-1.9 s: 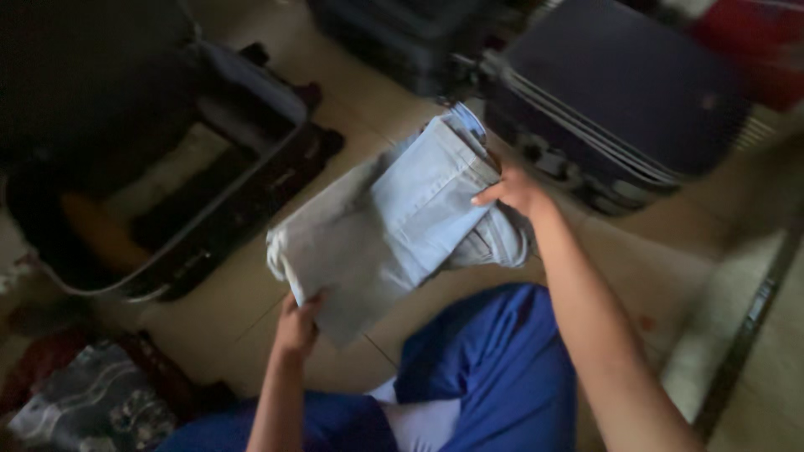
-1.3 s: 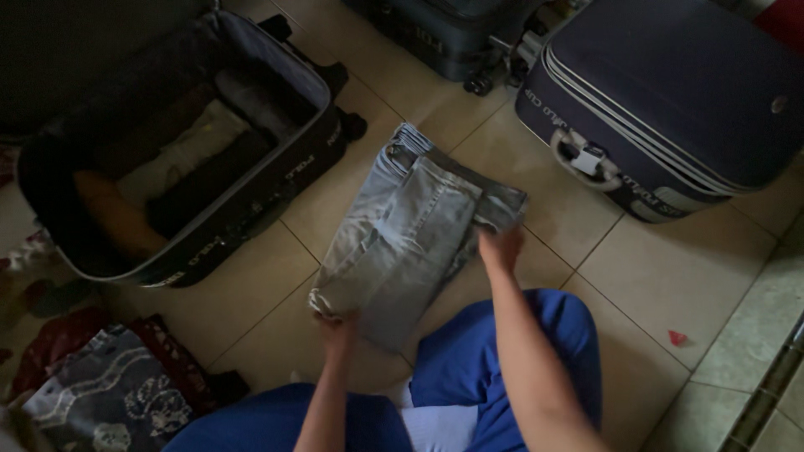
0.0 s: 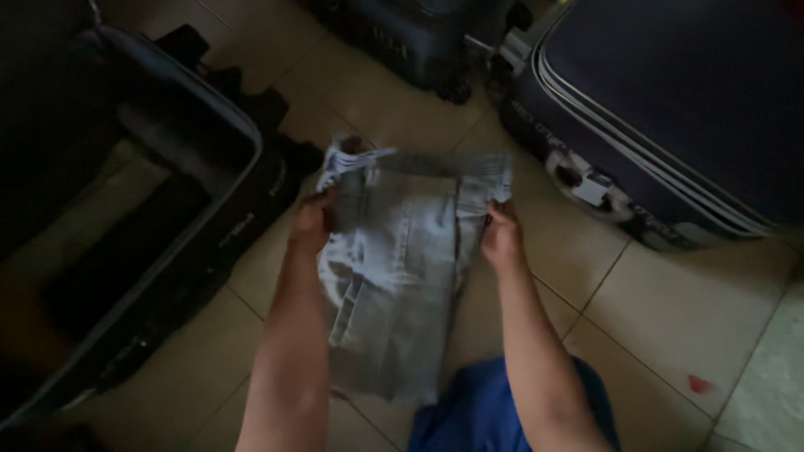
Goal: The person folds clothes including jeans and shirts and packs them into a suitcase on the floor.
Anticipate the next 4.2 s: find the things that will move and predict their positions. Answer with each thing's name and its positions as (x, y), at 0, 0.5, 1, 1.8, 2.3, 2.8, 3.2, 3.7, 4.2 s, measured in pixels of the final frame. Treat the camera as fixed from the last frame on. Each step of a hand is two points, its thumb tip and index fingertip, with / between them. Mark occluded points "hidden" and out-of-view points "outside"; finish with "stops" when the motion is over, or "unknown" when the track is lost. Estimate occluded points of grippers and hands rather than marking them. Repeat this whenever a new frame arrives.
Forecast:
light blue jeans: (400, 261) (402, 257) (404, 268) (391, 296) (388, 289) (395, 290) (395, 289) (397, 283) (399, 279)
left hand: (329, 189)/(335, 192) (362, 267)/(321, 234) (358, 394)/(362, 378) (389, 416)/(386, 414) (380, 409)/(385, 384) (420, 411)/(402, 374) (405, 376)/(402, 359) (398, 400)/(398, 371) (410, 393)/(392, 352)
right hand: (490, 207)/(490, 189) (456, 247)/(465, 225) (408, 397)/(400, 370) (428, 397)/(422, 389) (432, 364)/(420, 348) (432, 370)/(427, 347) (418, 398)/(415, 377) (418, 355)/(419, 357) (412, 376)/(407, 353)

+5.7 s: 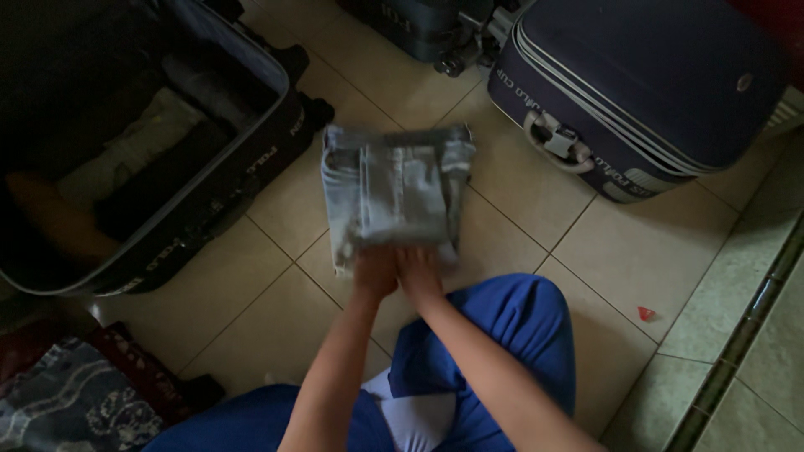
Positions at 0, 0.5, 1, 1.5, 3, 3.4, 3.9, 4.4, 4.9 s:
light blue jeans: (394, 201) (399, 213) (403, 212) (409, 211) (408, 196) (409, 224) (411, 233) (416, 229) (420, 210)
left hand: (386, 274)/(387, 264) (394, 289)/(400, 259) (391, 276)/(392, 264) (410, 264)/(403, 246) (399, 237)/(399, 226) (403, 283)/(402, 257) (401, 274)/(398, 254) (406, 265)/(406, 248) (409, 233)/(409, 210)
right hand: (403, 269)/(402, 250) (407, 273)/(409, 259) (428, 272)/(425, 257) (415, 275)/(415, 252) (411, 239)/(412, 228) (417, 282)/(412, 248) (408, 274)/(407, 251) (419, 264)/(419, 238) (417, 247)/(419, 213)

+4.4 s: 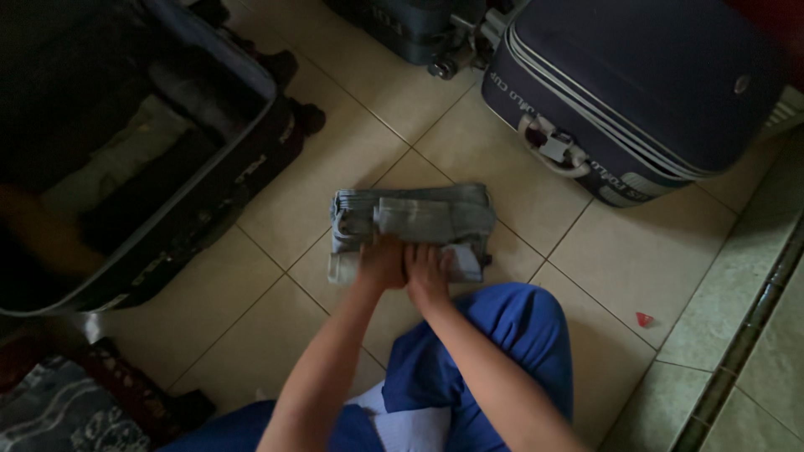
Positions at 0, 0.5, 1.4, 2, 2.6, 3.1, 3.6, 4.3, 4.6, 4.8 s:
light blue jeans: (410, 234) (413, 215) (411, 204) (408, 191) (393, 223) (352, 279) (305, 271) (357, 245) (350, 246) (346, 250)
open black suitcase: (126, 166) (126, 166) (126, 166) (126, 166) (126, 166) (126, 166) (126, 166) (113, 154) (136, 166) (150, 176)
left hand: (399, 271)/(400, 253) (403, 238)/(402, 215) (403, 233)/(397, 195) (396, 218)/(390, 196) (378, 220)/(353, 223) (334, 268)/(339, 250) (288, 257)/(293, 236) (202, 176)/(181, 190) (217, 206)/(203, 213) (223, 223)/(219, 230)
right hand: (413, 270)/(413, 243) (410, 252)/(412, 217) (419, 233)/(415, 220) (411, 215)/(402, 182) (393, 232)/(396, 208) (357, 290)/(347, 252) (309, 276)/(298, 222) (368, 221)/(362, 213) (359, 219)/(353, 210) (356, 226)/(349, 213)

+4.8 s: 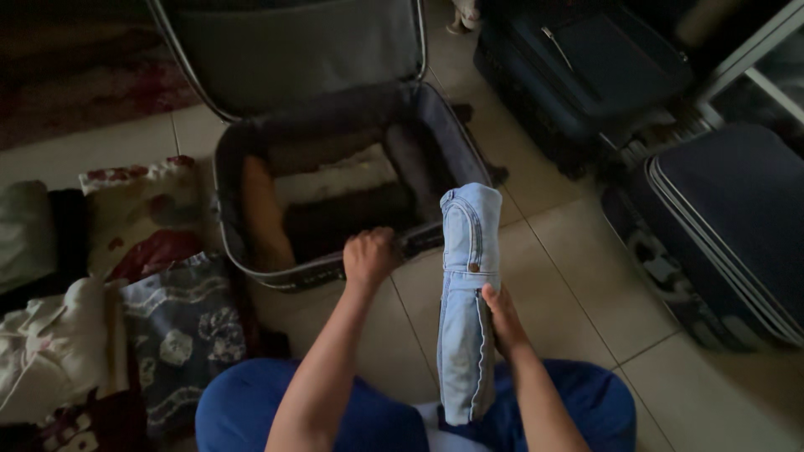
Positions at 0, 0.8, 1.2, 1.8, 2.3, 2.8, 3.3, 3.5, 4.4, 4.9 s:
light blue jeans: (469, 301) (531, 282) (544, 202) (496, 173) (474, 203) (474, 222) (475, 225) (472, 226) (470, 214) (472, 237)
open black suitcase: (349, 186) (372, 238) stops
left hand: (391, 241)/(386, 244) (418, 316)/(412, 311) (438, 274)/(428, 269) (459, 255)/(459, 244) (460, 254)/(460, 242) (461, 259)/(461, 245) (460, 258)/(457, 252) (456, 252)/(451, 248) (455, 236)/(452, 221) (453, 234)/(455, 217)
right hand: (490, 287)/(479, 274) (563, 265)/(531, 267) (573, 191)/(564, 184) (475, 180)/(516, 149) (474, 220)/(476, 180) (485, 229)/(475, 199) (485, 231)/(477, 202) (483, 235)/(476, 203) (474, 230)/(464, 192) (473, 233)/(467, 218)

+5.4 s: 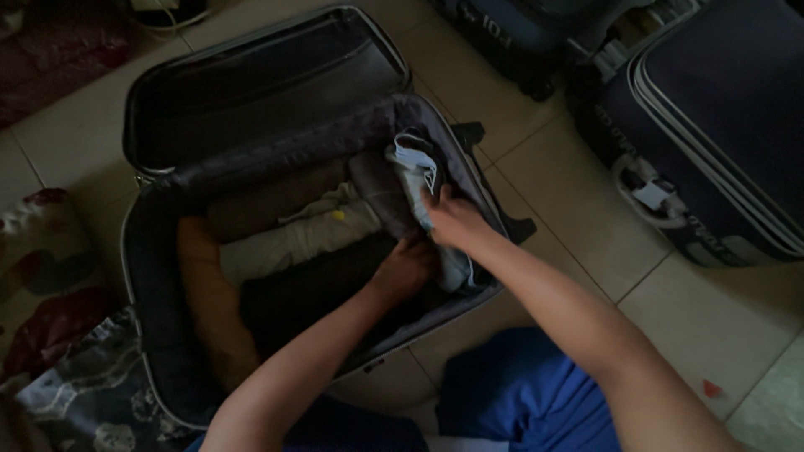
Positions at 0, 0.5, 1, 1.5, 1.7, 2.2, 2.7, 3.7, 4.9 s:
light blue jeans: (430, 211) (423, 209) (426, 200) (431, 206) (435, 210) (435, 219) (437, 199) (340, 147) (340, 147)
open black suitcase: (312, 257) (312, 257) (312, 257) (312, 257) (312, 257) (312, 257) (312, 257) (310, 250) (290, 223)
left hand: (423, 276)/(429, 267) (431, 273)/(440, 258) (427, 274)/(429, 266) (432, 277)/(425, 266) (423, 175)/(444, 151) (426, 170)/(426, 152) (420, 165)/(432, 138) (111, 168)/(111, 176) outside
right hand: (438, 235)/(424, 188) (442, 253)/(430, 207) (452, 253)/(435, 213) (436, 272)/(442, 217) (442, 259)/(433, 210) (453, 261)/(431, 212) (444, 237)/(433, 205) (456, 255)/(466, 235) (367, 297)/(375, 271)

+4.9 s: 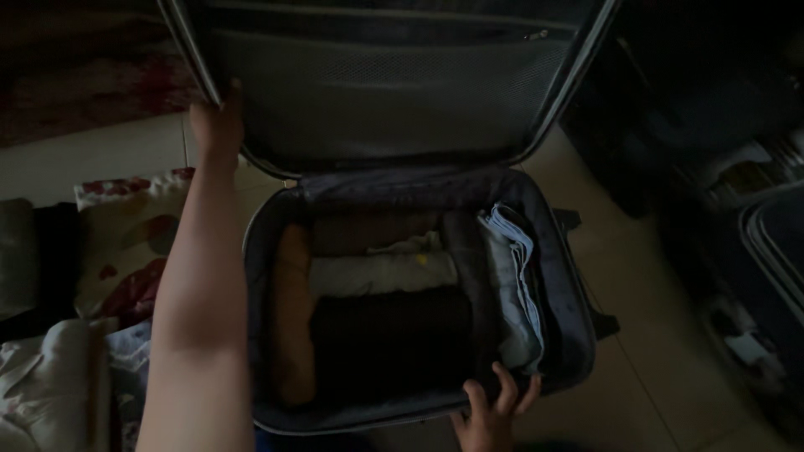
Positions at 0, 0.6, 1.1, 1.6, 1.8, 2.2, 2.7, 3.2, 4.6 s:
open black suitcase: (408, 295) (409, 272) (404, 235) (405, 230) (404, 235) (402, 248) (404, 262) stops
left hand: (238, 91)/(230, 112) (215, 69)/(210, 79) (192, 39)/(172, 19) (257, 145)/(217, 101) (282, 287)/(257, 249) (307, 394)/(279, 350) outside outside unknown
right hand: (446, 403)/(468, 381) (453, 374)/(472, 360) (454, 325)/(478, 313) (452, 324)/(475, 308) (454, 324)/(474, 312) (461, 348)/(469, 312) (451, 391)/(467, 338) outside outside

